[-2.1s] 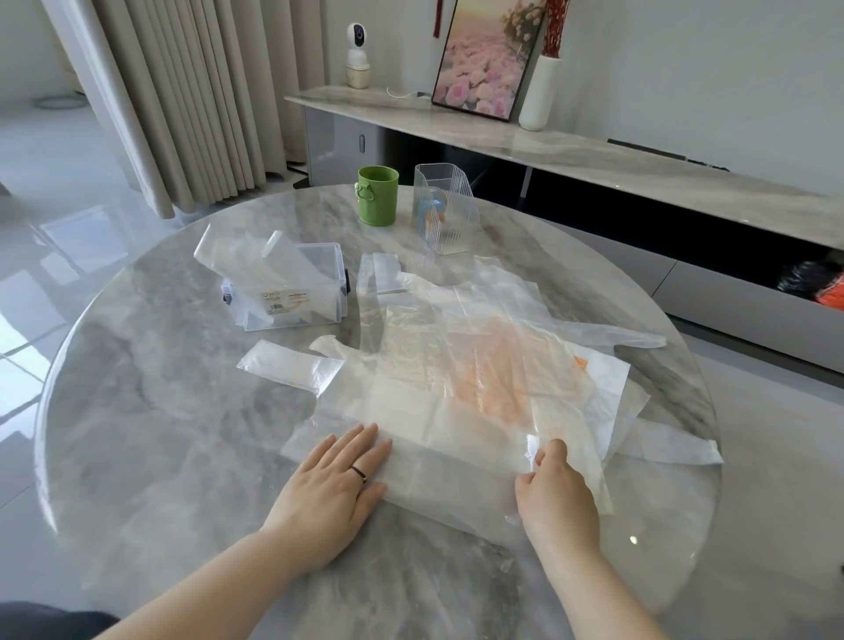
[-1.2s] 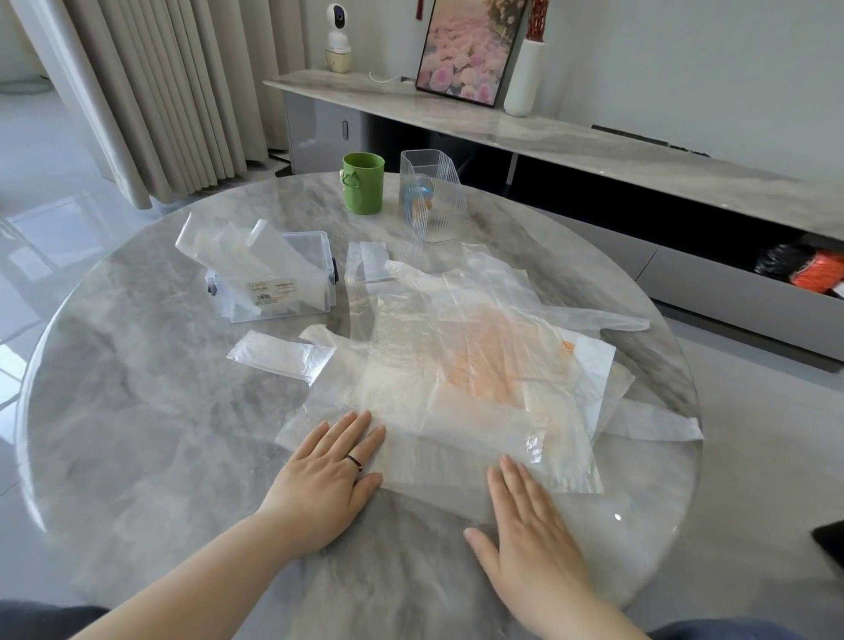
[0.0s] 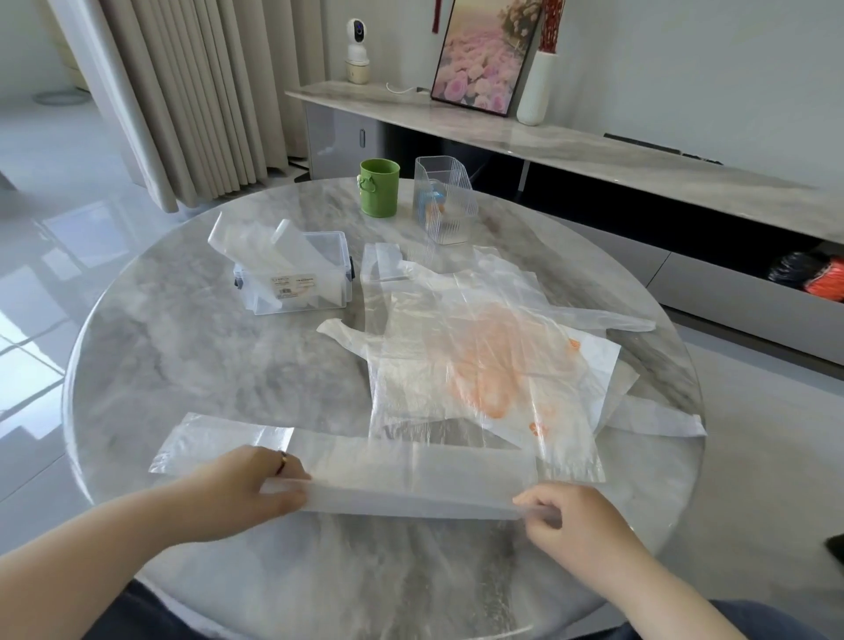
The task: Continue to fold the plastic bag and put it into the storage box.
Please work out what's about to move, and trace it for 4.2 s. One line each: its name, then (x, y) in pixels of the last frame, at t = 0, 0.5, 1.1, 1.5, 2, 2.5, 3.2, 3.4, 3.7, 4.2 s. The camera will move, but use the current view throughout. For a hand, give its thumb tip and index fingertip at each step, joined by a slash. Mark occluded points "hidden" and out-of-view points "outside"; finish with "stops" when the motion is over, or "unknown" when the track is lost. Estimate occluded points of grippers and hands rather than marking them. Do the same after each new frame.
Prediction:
translucent white plastic bag: (369, 475) (363, 469) (362, 466) (358, 471) (358, 474) (362, 477) (365, 485) (361, 493) (357, 500) (360, 506)
left hand: (315, 487)/(311, 490) (301, 433)/(284, 452) (406, 463)/(410, 454) (406, 489)/(392, 491) (387, 492)/(359, 500) (353, 424)/(343, 402) (363, 471)/(356, 459) (352, 490)/(341, 465) (351, 502)/(345, 462) (355, 507)/(340, 479)
right hand: (526, 508)/(518, 523) (518, 477)/(532, 497) (519, 469)/(533, 491) (503, 511)/(518, 456) (430, 473)/(442, 495) (458, 542)/(458, 424) (450, 485)/(471, 444) (456, 483)/(478, 436) (453, 483)/(473, 444) (459, 471)/(479, 428)

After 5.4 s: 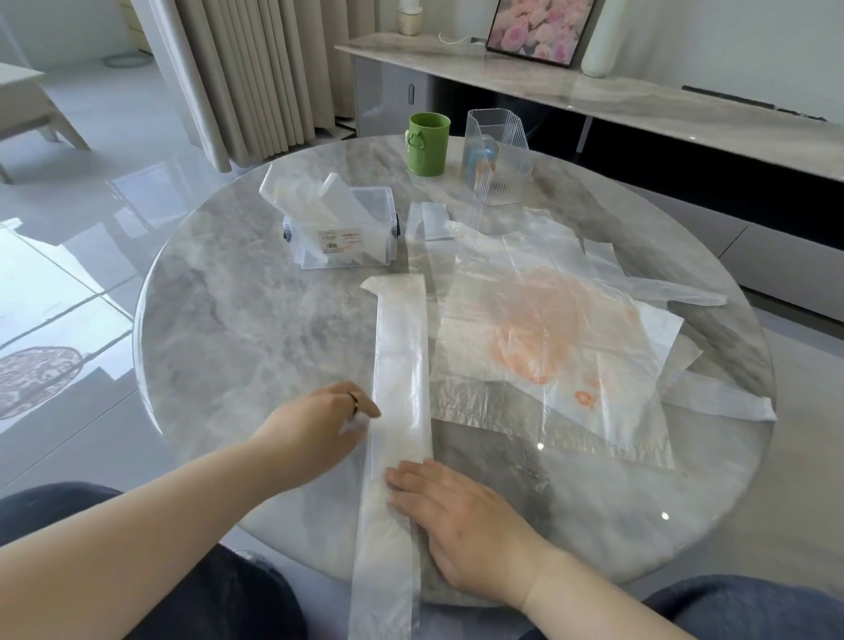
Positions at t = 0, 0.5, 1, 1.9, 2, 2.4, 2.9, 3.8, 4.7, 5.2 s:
translucent white plastic bag: (397, 435) (396, 436) (393, 400) (421, 372) (425, 369) (412, 364) (391, 393) (369, 371) (369, 395) (369, 401)
left hand: (367, 411)/(386, 398) (387, 476)/(419, 452) (344, 454)/(394, 461) (383, 467)/(402, 460) (383, 449)/(398, 461) (382, 435)/(399, 454) (383, 380)/(395, 393) (366, 371)/(343, 318) (364, 356)/(351, 325) (358, 366)/(351, 352)
right hand: (421, 501)/(386, 493) outside/(367, 563) (391, 490)/(393, 500) (415, 386)/(415, 353) (419, 380)/(430, 336) (447, 432)/(418, 398) (408, 420)/(434, 454) (389, 354)/(386, 378) (380, 416)/(374, 391) (384, 400)/(385, 349)

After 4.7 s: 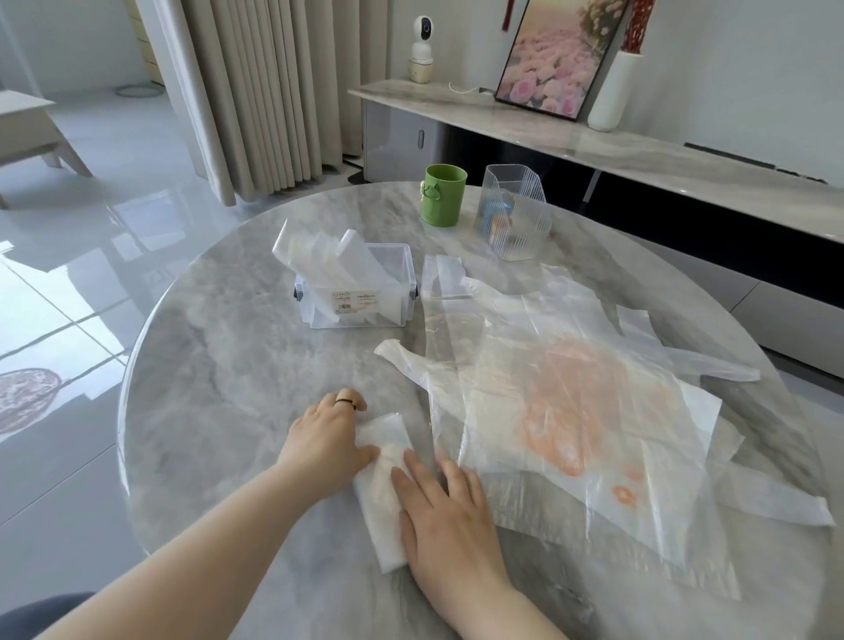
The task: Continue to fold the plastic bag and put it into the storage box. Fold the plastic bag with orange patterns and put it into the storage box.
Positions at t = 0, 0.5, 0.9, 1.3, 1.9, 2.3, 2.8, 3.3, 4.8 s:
translucent white plastic bag: (385, 488) (387, 499) (393, 497) (405, 482) (414, 209) (361, 274) (362, 257) (396, 263) (396, 263)
clear plastic bag: (587, 429) (587, 429) (587, 429) (587, 429) (587, 429) (587, 429) (587, 429) (587, 429) (563, 423)
left hand: (378, 438)/(363, 398) (372, 451)/(365, 435) (387, 420)/(395, 408) (392, 409)/(402, 401) (271, 263)/(256, 244) (293, 259)/(302, 263) (312, 259)/(316, 257) (268, 263)/(262, 240) (468, 525)/(478, 533)
right hand: (398, 517)/(390, 483) (403, 498)/(404, 432) (398, 492)/(422, 404) (396, 479)/(394, 458) (393, 205)/(399, 201) (360, 270)/(369, 256) (330, 272)/(325, 274) (378, 268)/(396, 260) (528, 541)/(522, 559)

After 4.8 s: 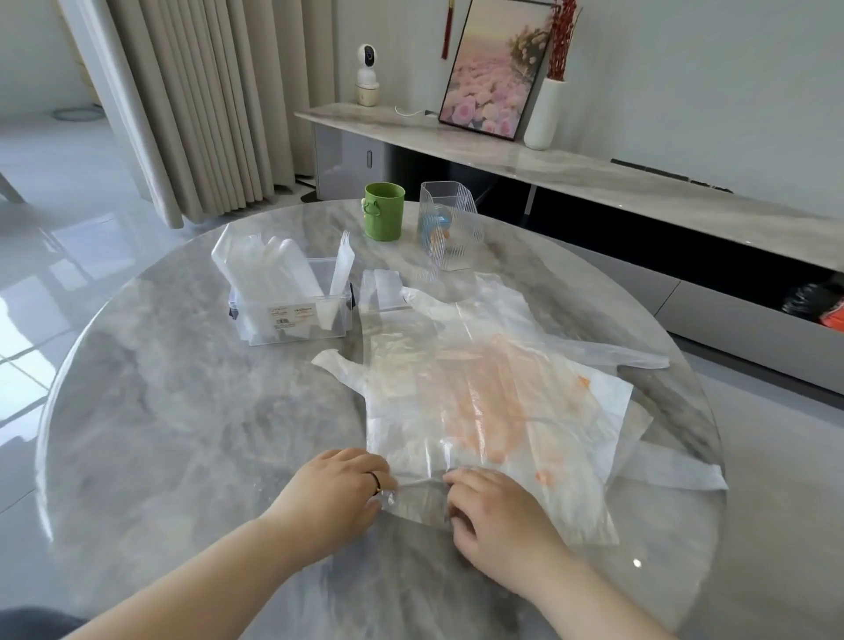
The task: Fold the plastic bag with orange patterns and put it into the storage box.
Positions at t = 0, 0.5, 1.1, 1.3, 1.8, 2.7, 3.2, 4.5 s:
clear plastic bag: (488, 416) (431, 425) (441, 475) (435, 490) (390, 520) (382, 493) (383, 493) (369, 494)
left hand: (395, 517)/(406, 524) (416, 520)/(406, 547) (349, 493)/(387, 442) (356, 531)/(377, 468) (238, 489)/(236, 506) (374, 494)/(372, 496) (381, 479)/(377, 487) (402, 528)/(396, 507)
right hand: (450, 526)/(448, 544) (403, 565)/(397, 545) (518, 558)/(521, 579) (545, 525)/(567, 549) (566, 514)/(563, 532) (490, 446)/(495, 462) (507, 475)/(514, 482) (432, 590)/(438, 572)

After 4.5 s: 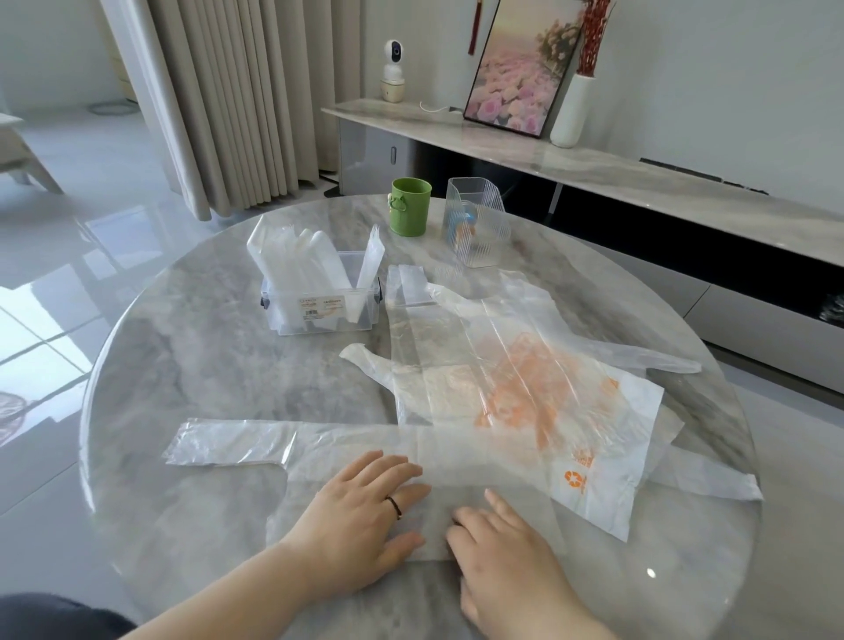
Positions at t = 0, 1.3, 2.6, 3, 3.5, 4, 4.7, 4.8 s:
clear plastic bag: (396, 486) (386, 492) (384, 475) (399, 481) (401, 511) (352, 475) (342, 513) (340, 515)
left hand: (429, 520)/(421, 500) (312, 457)/(318, 464) (395, 482)/(381, 504) (391, 461)/(403, 476) (398, 501)/(381, 471) (351, 457)/(322, 471) (334, 465)/(321, 417) (327, 463)/(322, 399)
right hand: (456, 584)/(462, 567) (529, 481)/(533, 491) (428, 492)/(421, 442) (468, 494)/(477, 488) (470, 520)/(471, 487) (449, 526)/(450, 473) outside/(327, 614) outside/(327, 620)

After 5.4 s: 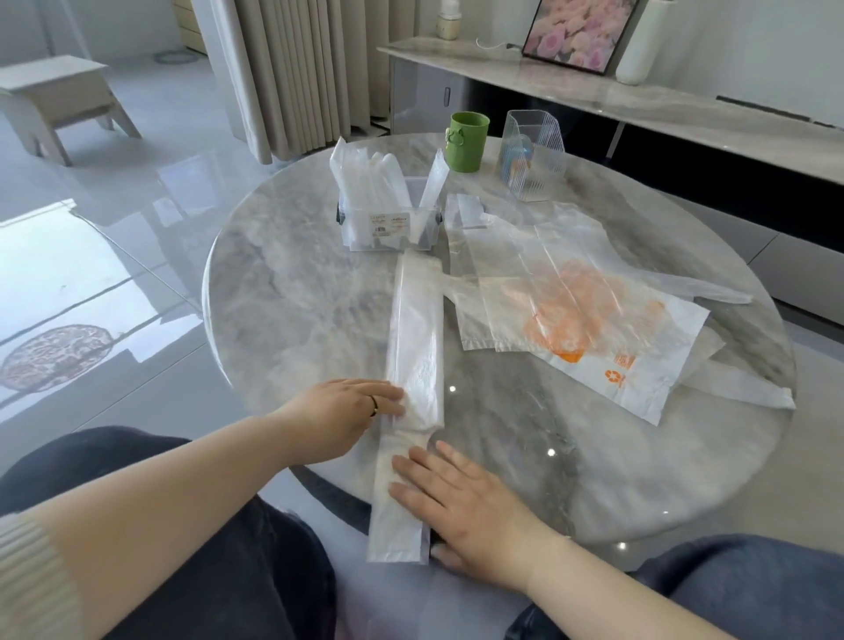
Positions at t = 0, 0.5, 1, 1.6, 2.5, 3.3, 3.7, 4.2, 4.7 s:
clear plastic bag: (413, 389) (413, 365) (414, 347) (413, 340) (397, 331) (398, 331) (394, 336) (400, 334) (402, 347)
left hand: (375, 401)/(419, 390) (384, 407)/(419, 399) (360, 394)/(389, 385) (389, 407)/(418, 416) (414, 350)/(427, 359) (388, 301)/(360, 272) (398, 327)/(380, 282) (390, 328)/(397, 298) (399, 332)/(395, 282)
right hand: (424, 554)/(397, 483) (421, 463)/(415, 470) (418, 362)/(418, 371) (416, 359)/(423, 315) (419, 377)/(402, 366) (427, 333)/(424, 336) (417, 332)/(411, 335) (397, 373)/(405, 376) (406, 324)/(422, 324)

